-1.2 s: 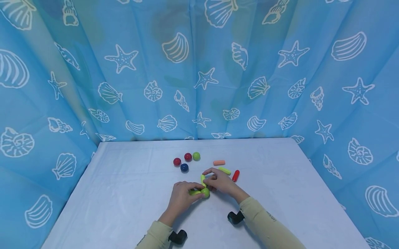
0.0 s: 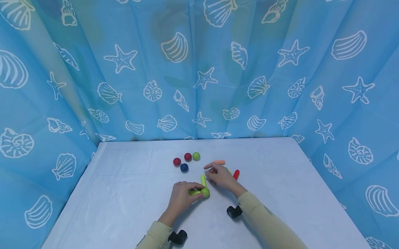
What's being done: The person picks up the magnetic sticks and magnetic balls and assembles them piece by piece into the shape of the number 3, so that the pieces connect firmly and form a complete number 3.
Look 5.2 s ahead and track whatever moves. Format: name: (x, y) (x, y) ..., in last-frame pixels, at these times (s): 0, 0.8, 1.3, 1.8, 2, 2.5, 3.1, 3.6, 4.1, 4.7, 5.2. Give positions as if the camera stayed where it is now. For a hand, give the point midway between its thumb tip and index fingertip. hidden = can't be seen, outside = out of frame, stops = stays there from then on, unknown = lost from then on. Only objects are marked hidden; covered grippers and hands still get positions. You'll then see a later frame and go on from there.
green magnetic ball: (196, 156) (196, 156) (196, 156) (196, 156) (196, 156) (196, 157) (200, 162) (202, 167) (203, 170) stops
right hand: (208, 169) (205, 159) (203, 154) (200, 153) (199, 154) (199, 154) (202, 159) (204, 164) stops

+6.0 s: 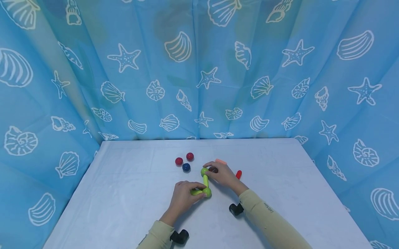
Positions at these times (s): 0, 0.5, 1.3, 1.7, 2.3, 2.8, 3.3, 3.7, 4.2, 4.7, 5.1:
yellow-green magnetic stick: (228, 170) (228, 170) (228, 170) (228, 170) (228, 170) (228, 170) (225, 171) (220, 173) (218, 173) (218, 172) (216, 166)
right hand: (207, 168) (207, 168) (208, 169) (209, 169) (220, 164) (226, 166) (225, 168) (220, 170) (219, 171) (218, 167) (217, 161)

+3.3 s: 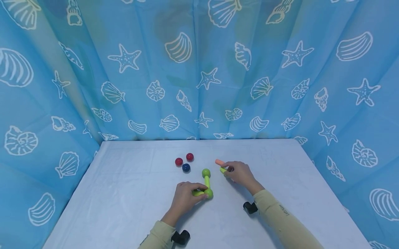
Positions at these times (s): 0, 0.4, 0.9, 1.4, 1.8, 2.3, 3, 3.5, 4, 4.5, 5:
yellow-green magnetic stick: (224, 171) (220, 173) (218, 174) (217, 172) (216, 166) (211, 162) (206, 163) stops
right hand: (225, 169) (220, 170) (219, 171) (218, 168) (217, 162) (213, 158) (208, 159) stops

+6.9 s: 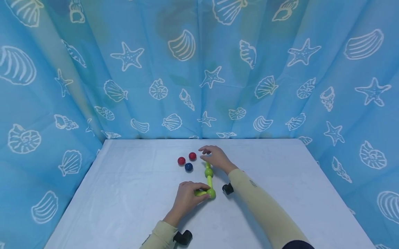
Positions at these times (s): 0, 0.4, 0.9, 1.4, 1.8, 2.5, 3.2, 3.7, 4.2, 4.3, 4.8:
red magnetic ball: (193, 156) (193, 156) (193, 156) (197, 156) (199, 155) (205, 153) (207, 155) stops

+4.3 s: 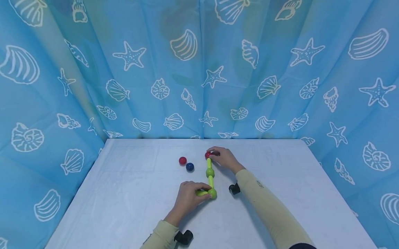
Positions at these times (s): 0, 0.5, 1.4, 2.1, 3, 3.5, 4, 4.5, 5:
peach magnetic stick: hidden hidden hidden (223, 162) (220, 164) (220, 164) (221, 163) (216, 157) (208, 152)
right hand: (212, 153) (211, 153) (217, 155) (224, 158) (223, 162) (223, 163) (223, 161) (218, 156) (210, 151)

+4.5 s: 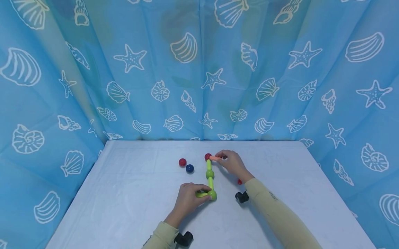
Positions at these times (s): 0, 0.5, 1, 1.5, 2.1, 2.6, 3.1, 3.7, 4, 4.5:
peach magnetic stick: (216, 158) (207, 153) (200, 153) (199, 155) stops
left hand: (214, 190) (214, 190) (214, 190) (214, 190) (214, 189) (214, 190) (214, 190) (214, 190) (214, 190) (198, 177)
right hand: (218, 157) (209, 152) (203, 152) (202, 155) (202, 155) (203, 155) (210, 154) stops

